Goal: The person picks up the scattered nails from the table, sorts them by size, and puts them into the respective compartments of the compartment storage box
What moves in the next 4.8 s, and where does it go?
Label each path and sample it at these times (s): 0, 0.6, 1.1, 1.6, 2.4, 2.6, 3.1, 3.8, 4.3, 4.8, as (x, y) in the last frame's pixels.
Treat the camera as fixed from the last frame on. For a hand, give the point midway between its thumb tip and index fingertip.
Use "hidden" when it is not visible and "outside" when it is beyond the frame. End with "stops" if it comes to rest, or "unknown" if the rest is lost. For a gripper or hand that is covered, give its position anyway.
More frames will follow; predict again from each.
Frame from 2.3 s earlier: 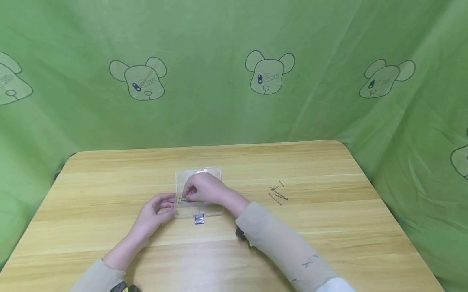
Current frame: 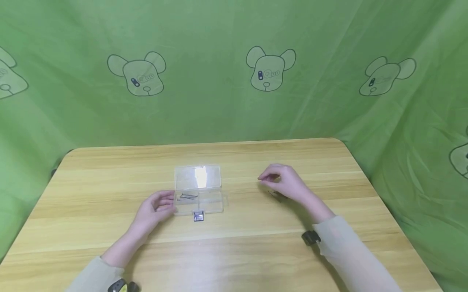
long dark nail: (274, 196) (274, 196) (275, 195) (274, 194) (243, 185) (231, 184) (205, 185) (185, 192) (183, 195) (183, 196)
right hand: (271, 180) (282, 191) (284, 195) (285, 193) (255, 185) (244, 185) (218, 186) (200, 190) (197, 193) (197, 193)

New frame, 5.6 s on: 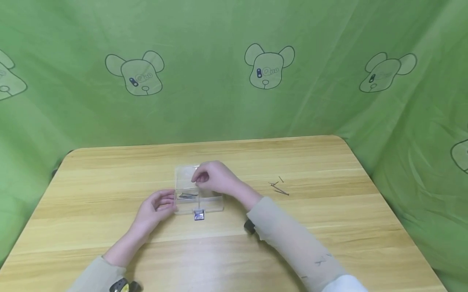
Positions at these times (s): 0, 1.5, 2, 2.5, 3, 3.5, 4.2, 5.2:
long dark nail: (282, 192) (282, 192) (282, 192) (282, 192) (283, 193) (282, 191) (255, 180) (210, 181)
right hand: (208, 182) (273, 175) (286, 182) (295, 191) (298, 193) (298, 191) (273, 182) (227, 182)

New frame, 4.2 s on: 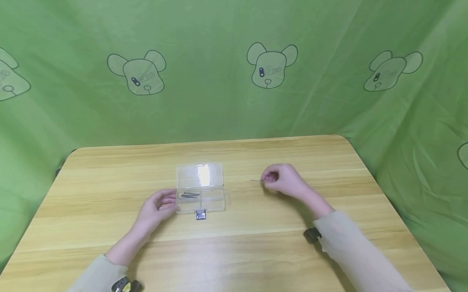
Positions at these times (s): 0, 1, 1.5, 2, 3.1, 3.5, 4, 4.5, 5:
long dark nail: (257, 180) (212, 181) (195, 187) (189, 192) hidden hidden hidden hidden hidden
right hand: (275, 182) (229, 182) (213, 186) (207, 191) (218, 182) (235, 174) (257, 174) (275, 175) (286, 181)

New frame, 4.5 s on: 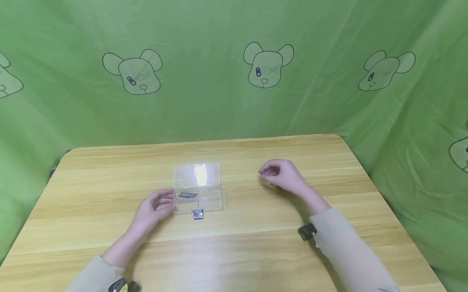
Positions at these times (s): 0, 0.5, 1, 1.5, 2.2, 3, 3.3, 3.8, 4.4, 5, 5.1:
long dark nail: (277, 187) (277, 187) (277, 187) (277, 187) (271, 182) (243, 179) (229, 181) (212, 183) (194, 187) (185, 192) (185, 193)
right hand: (271, 174) (283, 180) (286, 186) (288, 187) (283, 184) (256, 180) (242, 182) (225, 185) (209, 188) (200, 191) (200, 191)

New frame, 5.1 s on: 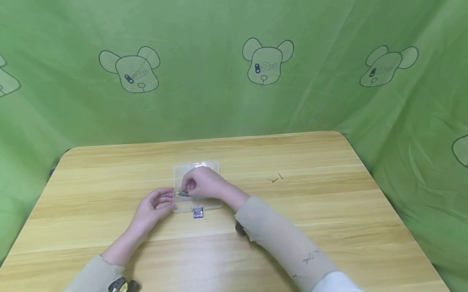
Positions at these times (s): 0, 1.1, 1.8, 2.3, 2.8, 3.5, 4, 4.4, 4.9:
right hand: (199, 190) (212, 177) (245, 159) (273, 153) (287, 159) (290, 172) (291, 175) (291, 176) (284, 172)

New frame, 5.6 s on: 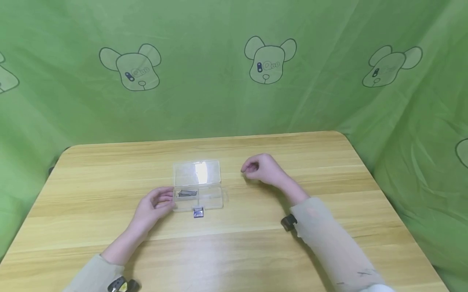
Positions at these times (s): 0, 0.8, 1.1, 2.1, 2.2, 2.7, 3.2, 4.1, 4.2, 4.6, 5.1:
short thin nail: (243, 174) (216, 183) (210, 187) (207, 194) stops
short thin nail: (271, 179) (271, 179) (271, 179) hidden hidden hidden hidden (270, 179) (270, 179) (269, 177) (264, 171)
right hand: (256, 173) (230, 182) (224, 185) (232, 178) (238, 175) (264, 171) (278, 174) (280, 179) (281, 179) (281, 176) (275, 171)

